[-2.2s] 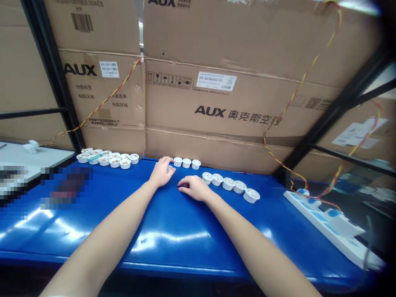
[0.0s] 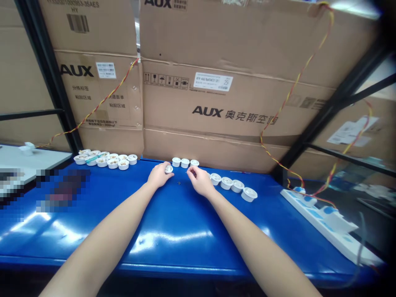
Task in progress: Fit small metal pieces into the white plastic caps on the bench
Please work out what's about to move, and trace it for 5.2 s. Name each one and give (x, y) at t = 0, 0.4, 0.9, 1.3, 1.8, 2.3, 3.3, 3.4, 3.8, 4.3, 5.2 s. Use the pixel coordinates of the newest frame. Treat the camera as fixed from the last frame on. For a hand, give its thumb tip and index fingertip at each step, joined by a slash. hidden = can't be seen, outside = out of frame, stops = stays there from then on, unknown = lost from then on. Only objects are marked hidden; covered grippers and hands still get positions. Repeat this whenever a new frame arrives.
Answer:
white plastic cap: (169, 169) (179, 173) (180, 174) (182, 174) (195, 172) (203, 176) (221, 176) stops
white plastic cap: (176, 162) (176, 162) (176, 162) (176, 162) (176, 162) (176, 162) (170, 173) (171, 172) (170, 172) (171, 171) hidden
left hand: (173, 174)/(172, 166) (180, 178)/(182, 168) (182, 180)/(184, 169) (184, 179)/(185, 168) (172, 169)/(172, 159) (174, 171)/(177, 161) (169, 170)/(173, 170) (170, 172)/(174, 167) (173, 174)/(175, 170) (172, 173)/(177, 168) (184, 175)/(180, 176)
right hand: (188, 171)/(187, 174) (184, 174)/(184, 174) (184, 174)/(185, 176) (180, 177)/(184, 171) (190, 174)/(193, 168) (197, 177)/(199, 175) (175, 183)/(179, 184) (176, 183)/(179, 184) (179, 181)/(178, 183) (179, 180)/(178, 183) (182, 174)/(182, 175)

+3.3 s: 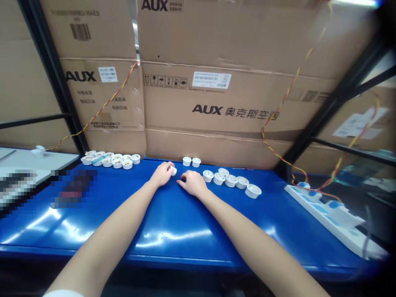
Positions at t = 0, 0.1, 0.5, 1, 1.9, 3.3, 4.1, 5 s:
white plastic cap: (173, 171) (174, 170) (173, 170) (173, 169) hidden (172, 169) (180, 171) (185, 171)
left hand: (172, 169)/(176, 168) (173, 170)/(176, 165) (175, 172)/(177, 168) (174, 171)/(179, 166) (186, 172)/(182, 174) (175, 173)/(176, 167) (179, 176)/(184, 167) (184, 175)/(187, 167)
right hand: (178, 181)/(182, 181) (179, 180)/(181, 182) (181, 178)/(181, 181) (181, 178)/(181, 181) (184, 171)/(184, 173) (187, 173)/(186, 175) (185, 170)/(183, 171) (184, 169)/(186, 169)

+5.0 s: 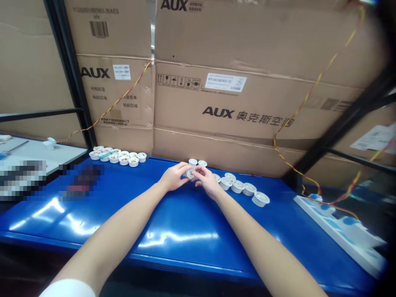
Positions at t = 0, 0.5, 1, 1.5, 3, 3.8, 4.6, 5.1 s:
white plastic cap: (191, 173) (190, 173) (190, 173) (191, 173) (256, 188) stops
white plastic cap: (193, 163) (193, 163) (193, 163) (193, 163) (192, 165) (180, 169) (180, 169) (189, 172)
left hand: (190, 178)/(194, 170) (191, 177)/(194, 169) (191, 177)/(194, 170) (191, 177)/(194, 169) (188, 170)/(194, 164) (182, 173)/(181, 170) (183, 175)/(182, 166) (188, 176)/(192, 169)
right hand: (191, 172)/(193, 171) (192, 172)/(192, 171) (191, 172)/(193, 172) (193, 171)/(192, 170) (195, 182)/(188, 176) (189, 184)/(185, 182) (192, 184)/(189, 184) (193, 172)/(192, 174)

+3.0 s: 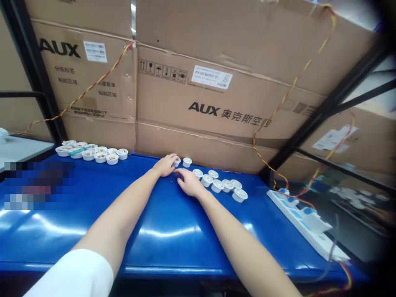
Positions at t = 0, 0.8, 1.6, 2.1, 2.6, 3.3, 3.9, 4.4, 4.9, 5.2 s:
white plastic cap: (176, 162) (164, 166) (164, 166) (173, 169) (173, 170) (177, 172) (182, 171) (191, 171) (200, 172) (205, 172)
white plastic cap: (187, 163) (187, 163) (187, 163) (187, 163) (187, 163) (187, 163) (187, 163) (187, 163) (175, 163) (166, 167)
left hand: (173, 167)/(179, 161) (166, 170)/(165, 167) (167, 173)/(167, 163) (172, 174)/(177, 166) (174, 175)/(178, 166) (177, 176)/(183, 171) (176, 177)/(181, 166) (171, 171)/(172, 166) (163, 171)/(171, 161) (165, 173)/(172, 165)
right hand: (179, 179)/(172, 173) (173, 181)/(169, 180) (176, 182)/(174, 181) (177, 170)/(177, 171) (177, 170)/(176, 171) (178, 172)/(185, 174) (178, 173)/(179, 165) (194, 172)/(194, 168) (179, 166)/(180, 161) (173, 182)/(169, 179)

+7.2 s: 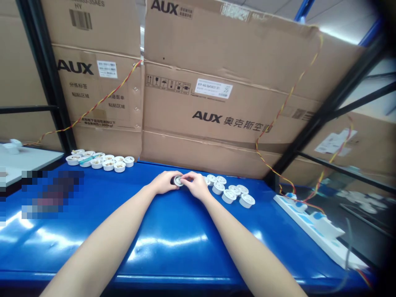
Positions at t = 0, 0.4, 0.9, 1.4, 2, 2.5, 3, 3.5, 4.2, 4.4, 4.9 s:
white plastic cap: (178, 181) (179, 182) (179, 182) (172, 177) (172, 177) (171, 175) (171, 175) (171, 174) (171, 175) (168, 177) (168, 181)
white plastic cap: (206, 181) (206, 181) (206, 181) (205, 180) (204, 180) (204, 180) (197, 176) (194, 177) (192, 177) (190, 176) (187, 179)
left hand: (179, 187)/(184, 178) (181, 187)/(185, 180) (180, 188)/(184, 179) (170, 182)/(178, 172) (172, 183)/(177, 174) (173, 181)/(176, 173) (174, 182)/(176, 171) (173, 182)/(175, 171) (173, 182)/(174, 173) (169, 184)/(173, 174) (169, 188)/(170, 179)
right hand: (181, 179)/(181, 180) (178, 181)/(181, 182) (181, 178)/(184, 177) (197, 174)/(196, 173) (198, 182)/(204, 172) (202, 183)/(205, 178) (193, 180)/(197, 176) (191, 183)/(192, 176) (189, 183)/(190, 175) (187, 182)/(188, 174) (184, 187)/(185, 178)

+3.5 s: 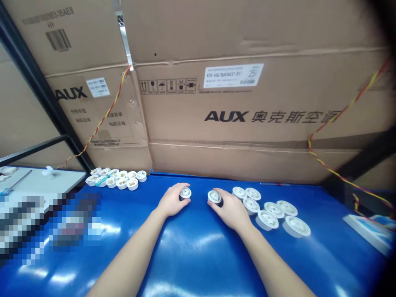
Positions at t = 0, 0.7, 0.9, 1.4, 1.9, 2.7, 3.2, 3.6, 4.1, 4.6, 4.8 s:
white plastic cap: (186, 193) (186, 194) (182, 196) (182, 203) (182, 201) (185, 199) (184, 198) (180, 196) (176, 189) (180, 178) (180, 178)
white plastic cap: (214, 196) (212, 195) (209, 193) (205, 199) (203, 201) (198, 198) (198, 198) (197, 200) (206, 190) (199, 179) (199, 179)
left hand: (189, 200)/(190, 186) (189, 201)/(189, 188) (184, 203)/(188, 189) (185, 210)/(185, 198) (185, 208)/(185, 196) (181, 200)/(190, 197) (182, 199)/(190, 197) (176, 197)/(185, 189) (178, 193)/(171, 179) (182, 199)/(184, 189) (193, 207)/(201, 195)
right hand: (211, 200)/(213, 190) (208, 200)/(210, 188) (207, 198)/(207, 187) (202, 206)/(203, 194) (202, 206)/(201, 196) (202, 200)/(193, 194) (202, 198)/(194, 195) (200, 199)/(193, 197) (205, 197)/(213, 185) (211, 193)/(211, 188) (223, 191)/(229, 179)

